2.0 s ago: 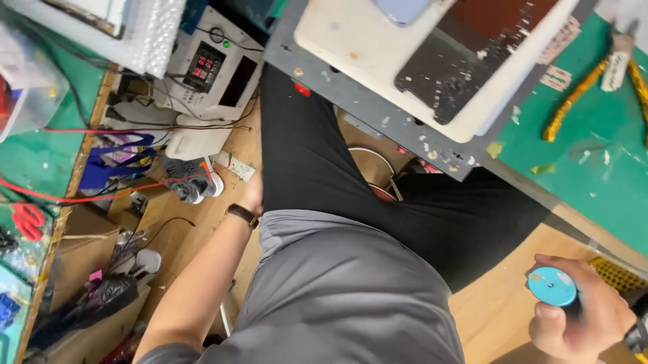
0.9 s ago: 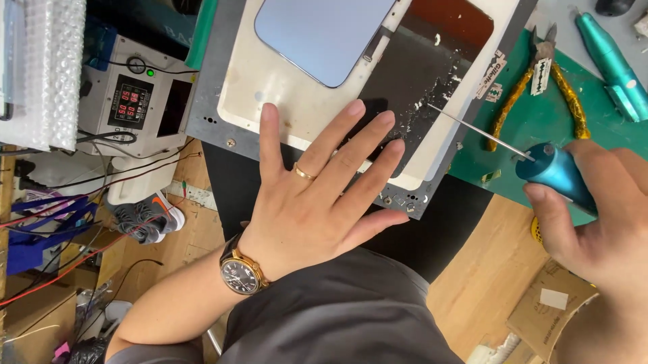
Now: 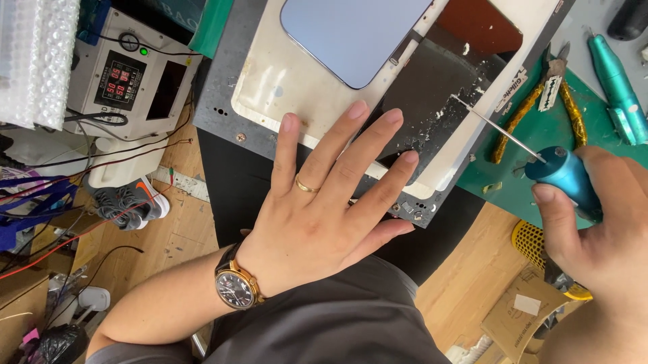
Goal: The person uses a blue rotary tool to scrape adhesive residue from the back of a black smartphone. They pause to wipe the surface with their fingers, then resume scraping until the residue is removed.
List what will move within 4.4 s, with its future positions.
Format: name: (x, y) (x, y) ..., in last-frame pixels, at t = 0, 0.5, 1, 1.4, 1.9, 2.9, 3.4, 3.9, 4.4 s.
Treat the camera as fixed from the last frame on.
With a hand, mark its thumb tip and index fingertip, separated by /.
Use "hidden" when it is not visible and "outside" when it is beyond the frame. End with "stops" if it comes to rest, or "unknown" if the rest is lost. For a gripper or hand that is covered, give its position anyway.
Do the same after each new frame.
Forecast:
blue rotary tool with metal shaft: (567, 178) (571, 172) (506, 273) (595, 202) (572, 179) (577, 178) (581, 173) (599, 193) (570, 177)
black smartphone screen: (443, 89) (443, 87) (447, 84) (447, 84) (450, 73) stops
left hand: (423, 215)/(415, 152) (419, 212)/(399, 170) (439, 271)/(414, 238) (412, 328)/(417, 240) (426, 211)/(424, 179) (423, 208)/(418, 180) stops
right hand: (532, 189)/(570, 163) (543, 180)/(577, 158) (484, 292)/(511, 235) (557, 214)/(583, 193) (541, 191)/(571, 166) (544, 191)/(572, 167) (543, 186)/(573, 162) (564, 204)/(582, 193) (540, 194)/(571, 165)

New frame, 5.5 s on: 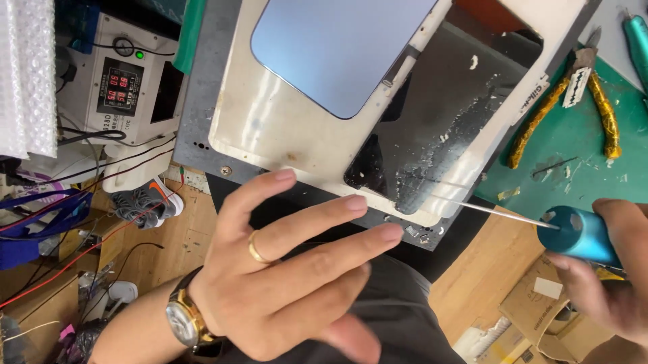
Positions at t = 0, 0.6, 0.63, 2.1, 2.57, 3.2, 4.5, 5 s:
blue rotary tool with metal shaft: (583, 235) (572, 228) (572, 227) (582, 210) (583, 207) (586, 205) (556, 276) (571, 218)
left hand: (391, 331)/(372, 263) (395, 239)/(384, 206) (395, 237)/(384, 205) (383, 266)/(377, 234) (371, 283)/(367, 260) (399, 268)/(397, 197) (398, 293)/(375, 269) (399, 253)/(397, 236)
right hand: (556, 262)/(595, 201) (549, 259)/(578, 199) (550, 258)/(578, 198) (552, 241)/(583, 190) (554, 236)/(586, 186) (554, 235)/(585, 187) (538, 305)/(563, 225) (544, 247)/(579, 184)

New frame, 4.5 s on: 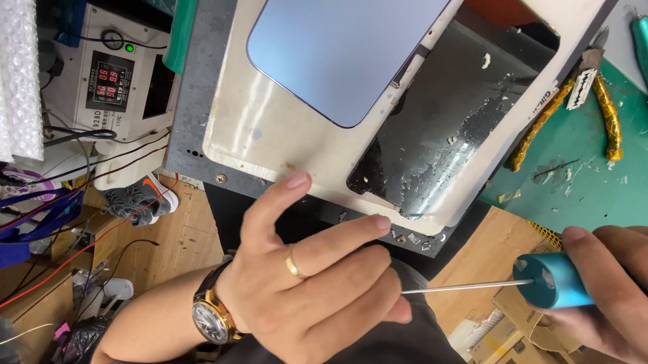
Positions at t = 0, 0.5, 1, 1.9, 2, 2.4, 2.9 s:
blue rotary tool with metal shaft: (559, 281) (574, 222) (579, 211) (582, 217) (560, 246) (576, 233) (575, 212)
left hand: (406, 312)/(381, 283) (407, 268)/(403, 249) (407, 262)/(398, 217) (411, 251)/(410, 237) (416, 271)/(420, 243) (363, 328)/(338, 272) (384, 253)/(371, 195)
right hand: (540, 309)/(567, 230) (547, 251)/(583, 188) (552, 242)/(590, 179) (550, 253)/(589, 179) (530, 275)/(565, 202) (553, 267)/(586, 194) (550, 246)/(584, 180)

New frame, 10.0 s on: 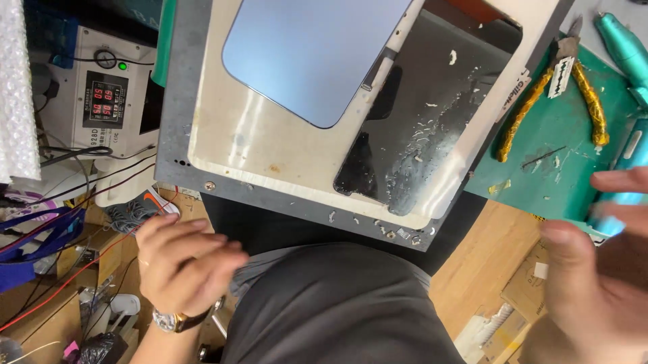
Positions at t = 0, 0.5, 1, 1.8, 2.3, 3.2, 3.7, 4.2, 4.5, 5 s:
black smartphone screen: (428, 105) (437, 79) (444, 89) (443, 90) (445, 86) (448, 82) (453, 79) (454, 89) (446, 100) (446, 100)
left hand: (246, 268)/(234, 264) (380, 95)/(413, 85) (373, 113)/(401, 104) (378, 123)/(404, 114) (397, 126)/(421, 115) (389, 164)/(413, 155) (389, 178)/(414, 166) (393, 195)/(418, 180) (402, 233)/(428, 212) (191, 192)/(189, 182)
right hand: (581, 236)/(576, 224) (402, 229)/(436, 125) (408, 269)/(435, 161) (432, 251)/(464, 124) (438, 249)/(453, 134) (475, 249)/(452, 150) (447, 240)/(486, 117) (414, 329)/(386, 269) (410, 307)/(424, 296) (404, 248)/(398, 243)

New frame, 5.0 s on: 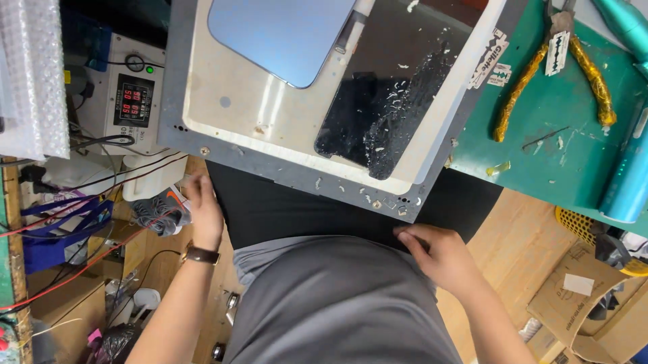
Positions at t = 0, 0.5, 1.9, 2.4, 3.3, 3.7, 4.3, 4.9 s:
black smartphone screen: (397, 76) (397, 76) (393, 52) (389, 51) (390, 52) (396, 61) (396, 67) (418, 77)
left hand: (202, 180)/(201, 172) (375, 280)/(376, 174) (351, 269)/(377, 105) (335, 291)/(373, 102) (333, 289)/(371, 101) (345, 301)/(374, 101) (355, 304)/(372, 103) (335, 276)/(357, 204)
right hand: (404, 238)/(399, 233) (401, 199)/(418, 117) (441, 221)/(405, 186) (408, 212)/(438, 138) (414, 243)/(403, 175) (417, 254)/(419, 194) (434, 248)/(422, 184) (459, 247)/(464, 247)

